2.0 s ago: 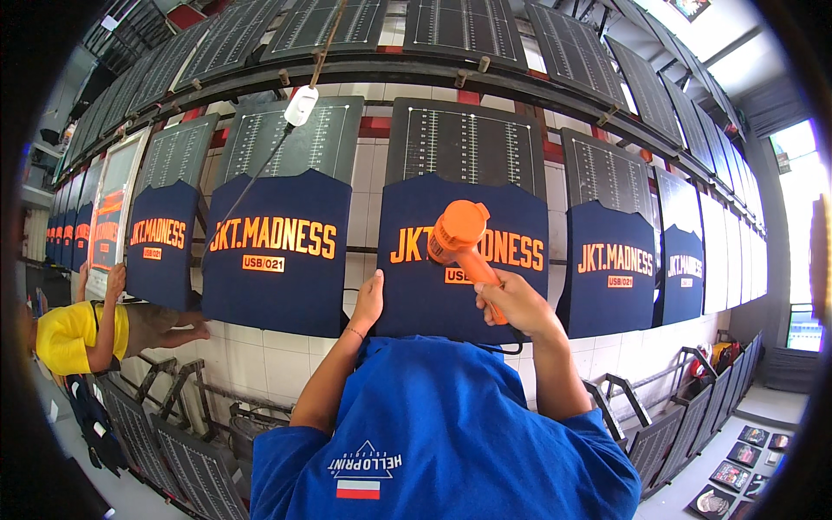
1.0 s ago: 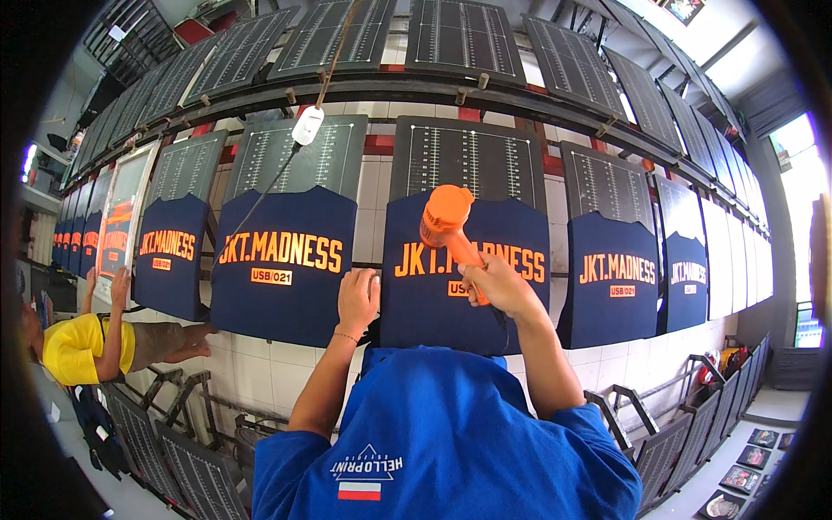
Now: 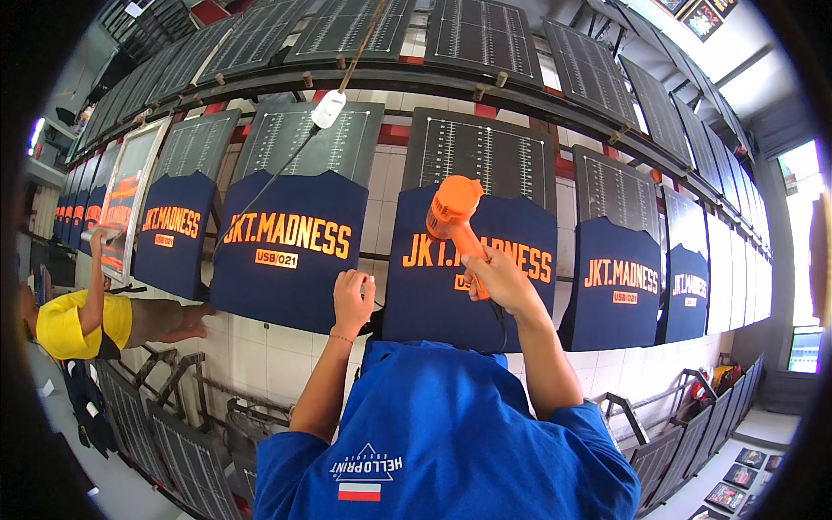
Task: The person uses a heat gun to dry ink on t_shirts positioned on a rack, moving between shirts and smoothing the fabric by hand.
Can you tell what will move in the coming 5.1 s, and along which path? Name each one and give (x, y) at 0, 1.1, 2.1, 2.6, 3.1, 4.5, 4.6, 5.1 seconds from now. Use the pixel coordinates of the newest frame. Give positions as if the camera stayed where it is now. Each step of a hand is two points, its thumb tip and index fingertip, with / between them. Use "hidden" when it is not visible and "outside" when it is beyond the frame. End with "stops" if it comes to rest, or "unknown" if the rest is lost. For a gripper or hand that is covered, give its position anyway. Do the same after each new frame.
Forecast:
orange heat gun: (455, 213) (446, 244) (423, 240) (434, 210) (432, 216) (484, 264) stops
right hand: (464, 257)/(465, 267) (458, 289)/(463, 296) (442, 288)/(445, 292) (446, 256)/(451, 262) (446, 259)/(450, 266) (496, 310)/(496, 315) (495, 310)/(495, 316) (492, 314)/(490, 319)

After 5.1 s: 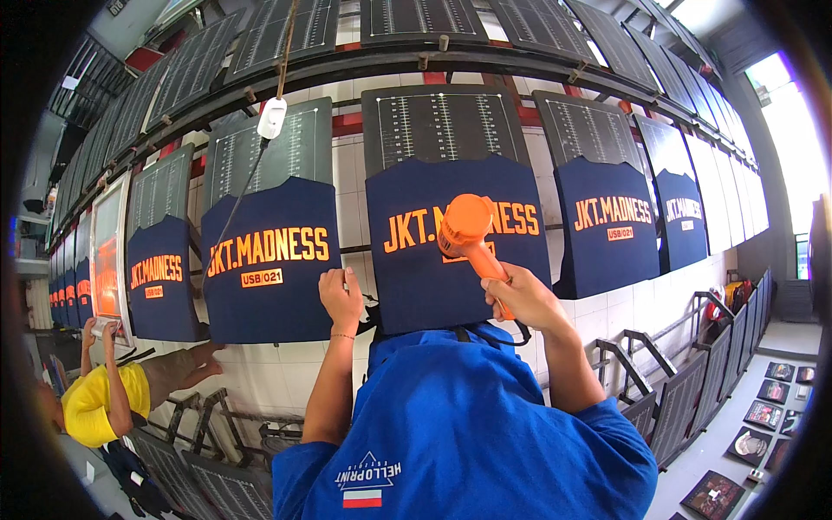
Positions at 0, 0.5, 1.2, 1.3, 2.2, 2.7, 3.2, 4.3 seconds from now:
orange heat gun: (467, 231) (476, 230) (494, 230) (499, 226) (520, 232) (531, 237) (532, 243) (483, 239)
left hand: (348, 271)/(348, 282) (366, 269)/(355, 253) (420, 240)/(403, 211) (419, 235)/(402, 205) (420, 259)/(406, 227) (413, 256)/(397, 225) (409, 267)/(390, 237) (307, 253)/(282, 232)
right hand: (485, 281)/(485, 287) (490, 278)/(491, 286) (500, 277)/(498, 286) (502, 273)/(498, 283) (517, 277)/(511, 286) (525, 283)/(520, 291) (527, 287)/(520, 294) (485, 291)/(479, 290)

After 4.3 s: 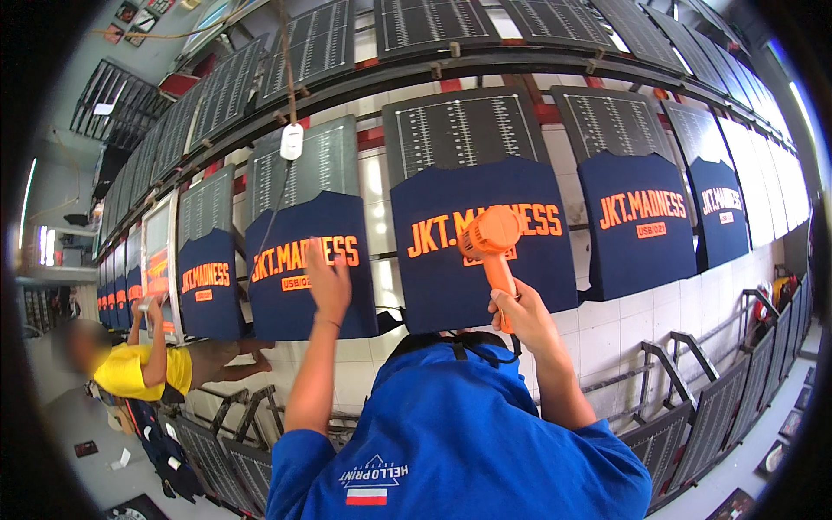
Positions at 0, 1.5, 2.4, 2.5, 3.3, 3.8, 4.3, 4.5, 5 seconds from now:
orange heat gun: (491, 242) (328, 229) (330, 228) (330, 225) (333, 239) (339, 253) (339, 253) (338, 252) (326, 249)
left hand: (338, 260)/(314, 242) (201, 340)/(206, 342) (190, 330)/(189, 332) (191, 329)/(188, 332) (190, 329)/(185, 332) (192, 329)/(186, 331) (199, 331)/(191, 333) (196, 329)/(189, 330) (191, 321)/(186, 322)
right hand: (493, 293)/(490, 293) (324, 261)/(335, 255) (326, 259)/(337, 256) (325, 258)/(336, 255) (326, 274)/(339, 268) (334, 287)/(345, 282) (339, 281)/(349, 274) (337, 282)/(348, 273) (320, 285)/(333, 278)

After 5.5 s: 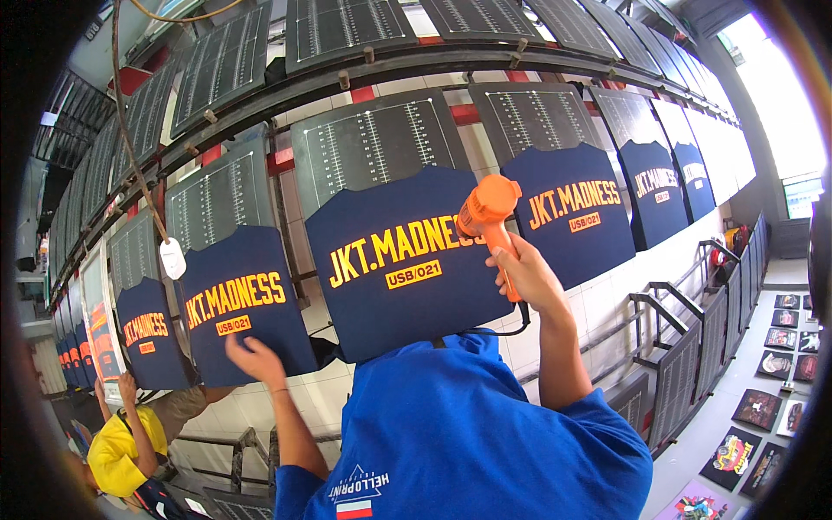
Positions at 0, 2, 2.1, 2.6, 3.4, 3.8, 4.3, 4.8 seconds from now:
orange heat gun: (489, 213) (471, 207) (470, 215) (484, 228) (457, 227) (452, 213) (454, 199) (427, 204)
left hand: (247, 340)/(232, 335) (327, 293)/(339, 294) stops
right hand: (497, 250)/(493, 243) (480, 241)/(476, 236) (482, 247)/(479, 242) (494, 264)/(488, 256) (471, 264)/(467, 257) (465, 250)/(462, 246) (465, 234)/(460, 233) (440, 239)/(436, 238)

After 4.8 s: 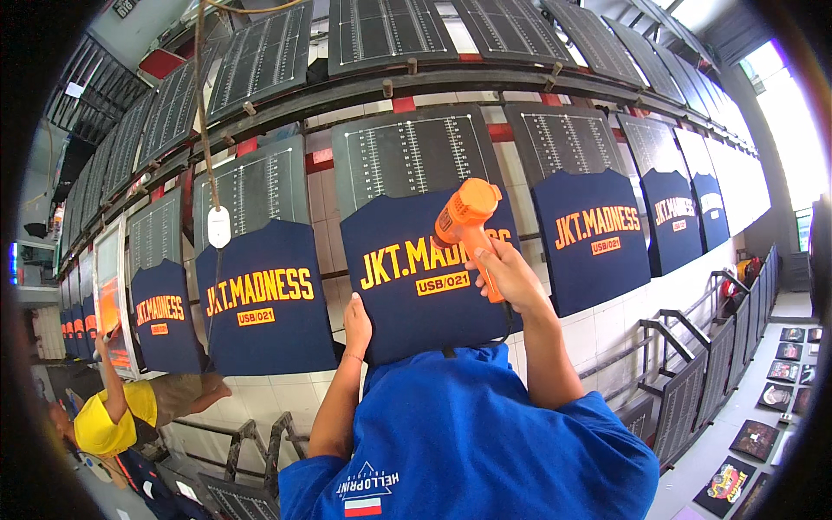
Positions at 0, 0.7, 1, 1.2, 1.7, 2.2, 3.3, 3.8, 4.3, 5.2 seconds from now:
orange heat gun: (467, 217) (468, 225) (474, 236) (478, 244) (466, 247) (456, 219) (444, 253) (437, 218) (432, 238) (424, 245)
left hand: (354, 294)/(365, 299) (360, 295)/(370, 297) (358, 294)/(364, 295) (345, 291)/(341, 282) (438, 482)/(455, 485) (348, 297)/(346, 280) (358, 304)/(377, 311) stops
right hand: (477, 250)/(472, 250) (474, 259)/(473, 260) (481, 273)/(478, 266) (483, 283)/(480, 276) (476, 288)/(473, 280) (465, 255)/(463, 252) (458, 290)/(456, 281) (448, 255)/(449, 251) (447, 275)/(446, 269) (439, 284)/(439, 279)

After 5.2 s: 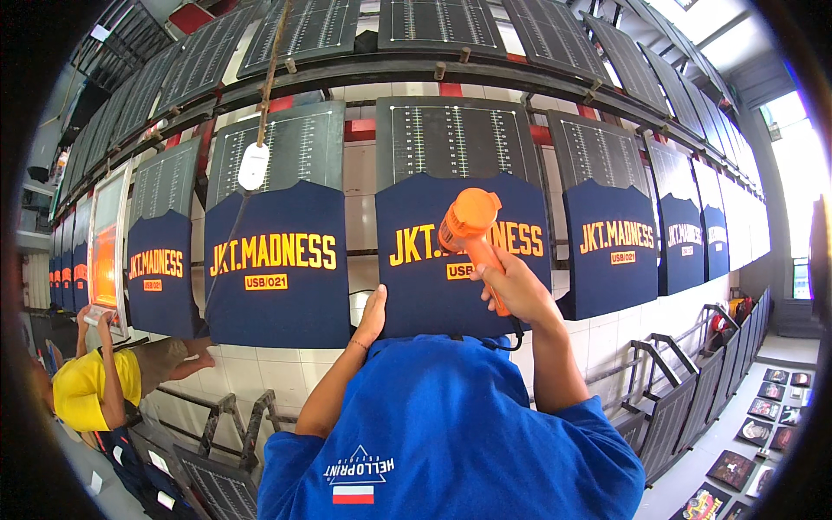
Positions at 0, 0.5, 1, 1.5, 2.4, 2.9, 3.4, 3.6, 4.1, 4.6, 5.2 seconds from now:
orange heat gun: (469, 226) (462, 238) (451, 236) (455, 210) (427, 211) (427, 216) (422, 237) (433, 243) (406, 241) (413, 236) (409, 206)
left hand: (383, 285)/(395, 288) (387, 287)/(394, 299) (376, 285)/(378, 299) (373, 304)/(366, 290) (219, 321)/(210, 327) stops
right hand: (482, 267)/(478, 264) (478, 280)/(472, 275) (466, 278)/(463, 276) (463, 249)/(458, 246) (433, 248)/(430, 245) (432, 254)/(432, 252) (432, 278)/(433, 271) (440, 283)/(441, 275) (416, 284)/(419, 276) (422, 280)/(424, 272) (417, 244)/(420, 241)

